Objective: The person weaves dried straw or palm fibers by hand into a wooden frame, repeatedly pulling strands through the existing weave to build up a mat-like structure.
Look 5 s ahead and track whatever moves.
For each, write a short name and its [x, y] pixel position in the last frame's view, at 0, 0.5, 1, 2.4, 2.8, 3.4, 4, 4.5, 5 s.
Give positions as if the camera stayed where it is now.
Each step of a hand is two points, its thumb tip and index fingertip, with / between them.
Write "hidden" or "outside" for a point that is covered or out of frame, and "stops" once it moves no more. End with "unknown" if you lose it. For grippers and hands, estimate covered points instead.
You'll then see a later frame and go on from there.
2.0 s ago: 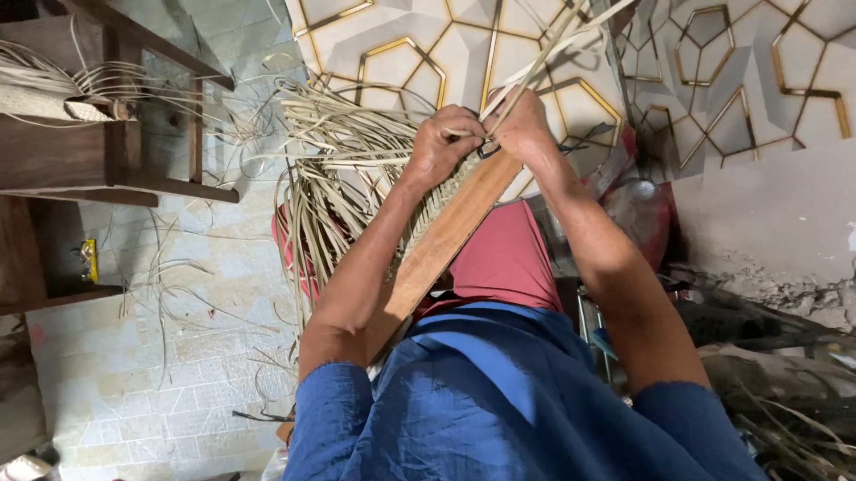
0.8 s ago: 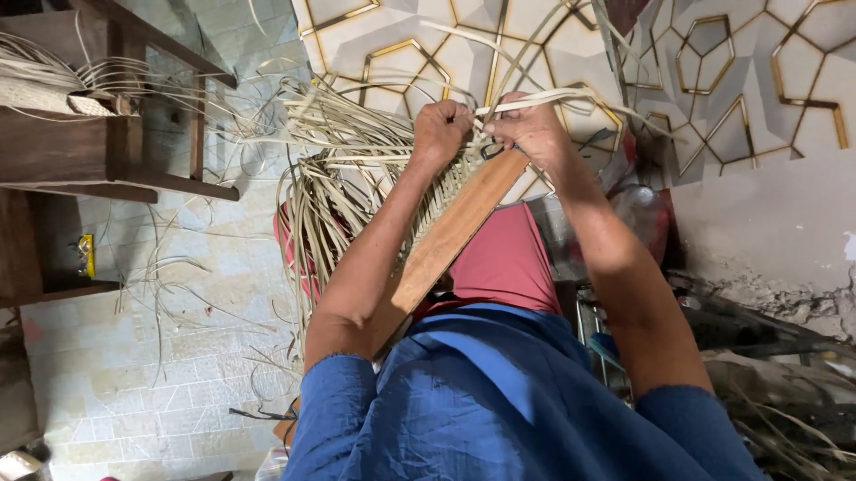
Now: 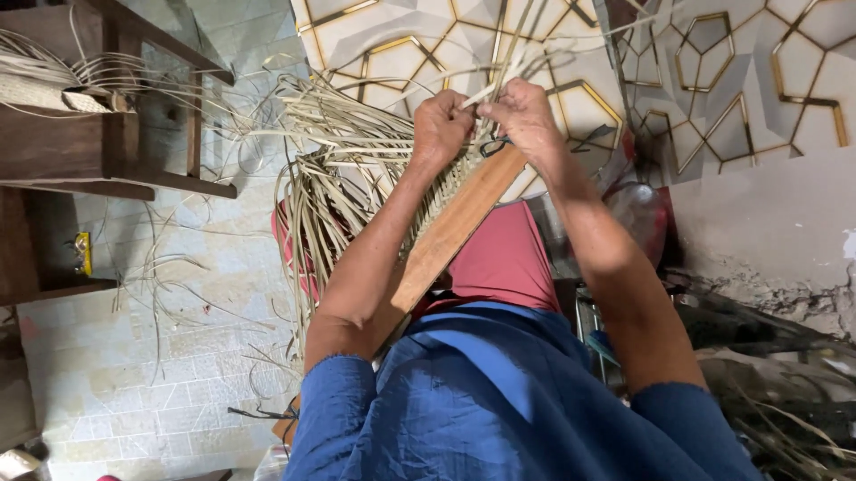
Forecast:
left hand: [466, 114]/[471, 117] [395, 88]/[408, 89] [437, 106]/[434, 119] [442, 141]/[456, 142] [388, 106]/[460, 152] [330, 61]/[328, 65] [355, 88]/[365, 93] [473, 129]/[477, 124] [483, 124]/[485, 119]
right hand: [479, 108]/[493, 108] [480, 120]/[483, 111] [477, 108]/[485, 104] [479, 102]/[487, 106] [459, 153]/[443, 130] [615, 20]/outside [476, 120]/[490, 121] [485, 113]/[497, 112] [488, 115]/[493, 114]

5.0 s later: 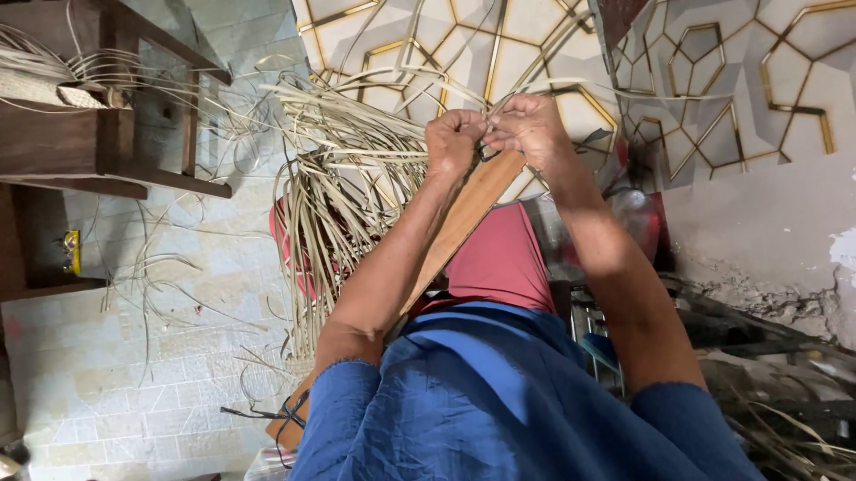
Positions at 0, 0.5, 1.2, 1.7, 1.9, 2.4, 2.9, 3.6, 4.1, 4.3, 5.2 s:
wooden plank frame with woven palm strips: [435, 254] [434, 253] [431, 251] [431, 252] [431, 253] [433, 250] [432, 253] [439, 222] [453, 161] [438, 162] [407, 161]
left hand: [482, 124]/[484, 119] [483, 126]/[485, 111] [487, 116]/[486, 119] [489, 118]/[486, 121] [483, 116]/[480, 122] [497, 120]/[474, 126] [462, 104]/[452, 111] [540, 283]/[534, 281] [320, 306]/[305, 318] [354, 341]/[354, 347] [403, 343]/[427, 323]
right hand: [487, 114]/[492, 114] [487, 118]/[498, 110] [488, 110]/[499, 105] [488, 104]/[502, 110] [496, 118]/[509, 117] [503, 103]/[500, 102] unknown

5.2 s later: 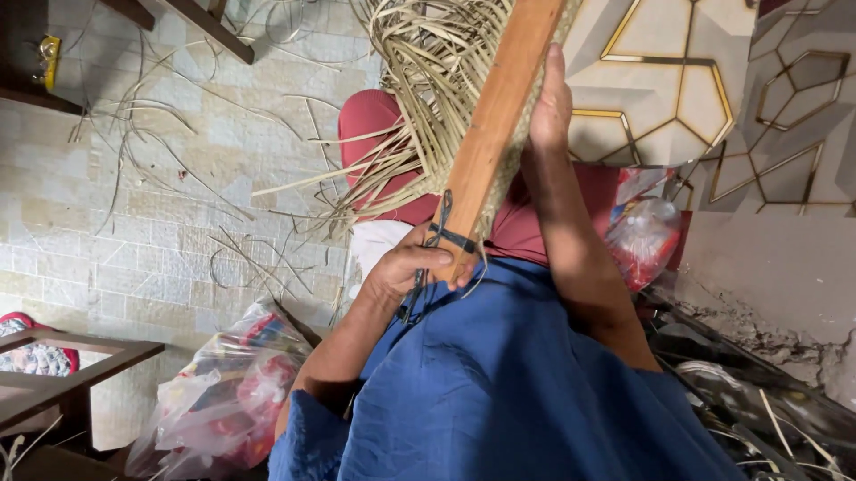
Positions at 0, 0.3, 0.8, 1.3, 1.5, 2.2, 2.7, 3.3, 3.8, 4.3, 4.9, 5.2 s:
wooden plank frame with woven palm strips: [515, 64] [528, 68] [534, 72] [508, 70] [510, 72] [529, 77] [530, 71] [542, 80] [540, 79] [533, 68] [551, 48] [457, 18]
left hand: [451, 261]/[477, 250] [479, 255]/[494, 231] [496, 261]/[496, 225] [447, 223]/[485, 222] [454, 230]/[480, 226] [476, 227]/[465, 207] [488, 189]/[470, 187] [472, 196]/[478, 187] [501, 205]/[488, 181] [490, 262]/[471, 234] [482, 247]/[480, 231] [443, 217]/[438, 208]
right hand: [553, 49]/[535, 57] [561, 89]/[509, 95] [538, 137]/[511, 143] [508, 158]/[497, 147] [501, 155]/[493, 133] [506, 167]/[496, 157] [490, 170]/[510, 165] [496, 173]/[511, 171] [485, 173]/[521, 171] [541, 89]/[520, 91] outside outside/[498, 6]

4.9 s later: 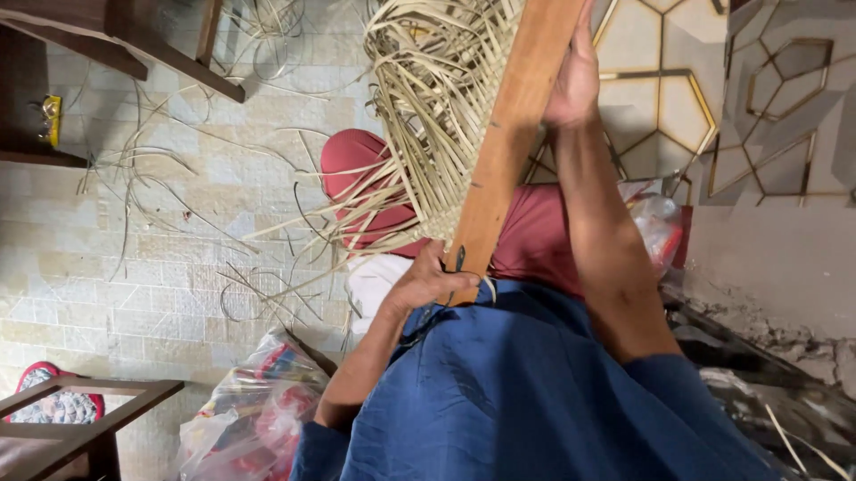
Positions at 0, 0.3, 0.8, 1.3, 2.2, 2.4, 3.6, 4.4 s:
wooden plank frame with woven palm strips: [524, 87] [429, 69] [472, 38] [561, 72] [568, 88] [553, 80] [582, 99] [548, 75]
left hand: [478, 282]/[475, 264] [435, 259]/[429, 250] [445, 234]/[433, 202] [492, 271]/[478, 248] [367, 130]/[377, 106] [289, 112]/[290, 112] [467, 100]/[468, 103] [338, 102]/[344, 126]
right hand: [583, 3]/outside [509, 44]/[469, 50] [514, 122]/[513, 114] [528, 168]/[541, 182] [527, 202]/[512, 197] [515, 221]/[506, 196] [532, 209]/[535, 201] [508, 189]/[516, 203]

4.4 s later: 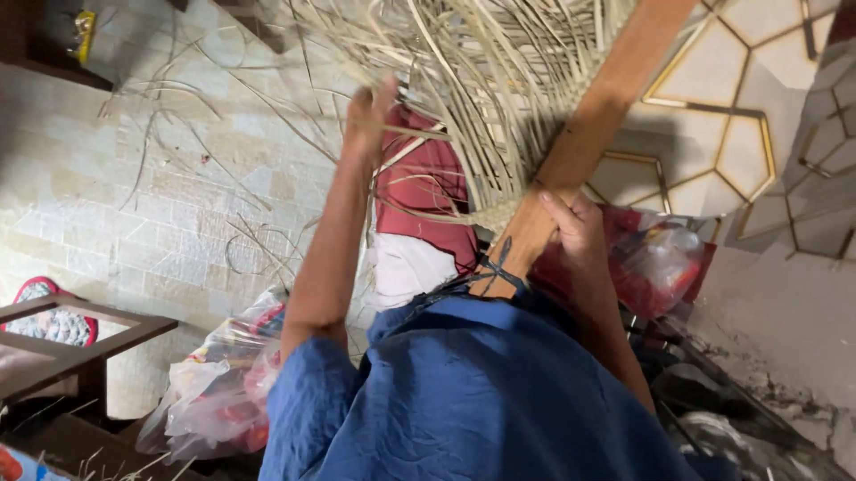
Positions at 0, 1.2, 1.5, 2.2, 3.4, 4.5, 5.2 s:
wooden plank frame with woven palm strips: [615, 83] [600, 126] stops
left hand: [388, 71]/[386, 96] [479, 210]/[483, 209] [484, 217]/[483, 222] [498, 221]/[493, 222] [509, 222]/[497, 230] [510, 218]/[495, 225] [508, 213]/[500, 222]
right hand: [544, 195]/[549, 209] [558, 203]/[571, 224] [557, 201]/[568, 219] [558, 204]/[577, 218] [518, 232]/[521, 229] [557, 202]/[572, 206] [514, 223]/[519, 216]

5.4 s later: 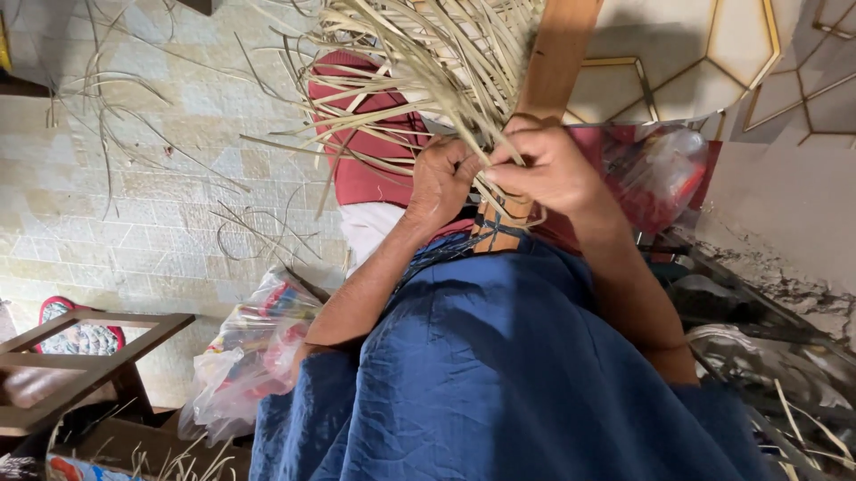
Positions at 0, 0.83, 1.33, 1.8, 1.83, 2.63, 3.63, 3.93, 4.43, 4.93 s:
wooden plank frame with woven palm strips: [563, 35] [565, 29] [559, 33] [559, 29] [560, 28] outside outside [599, 1] [582, 24] [570, 38]
left hand: [487, 156]/[472, 169] [485, 150]/[482, 156] [498, 145]/[497, 141] [498, 132]/[500, 128] [499, 131]/[499, 129] [494, 126]/[467, 147] [496, 134]/[465, 147] [498, 134]/[478, 148] outside [438, 156]/[435, 165]
right hand: [487, 177]/[489, 167] [493, 139]/[496, 128] [522, 132]/[531, 127] [498, 125]/[504, 121] [499, 126]/[506, 123] [766, 149]/[757, 159] outside [549, 35]/outside [550, 34]/outside [555, 36]/outside

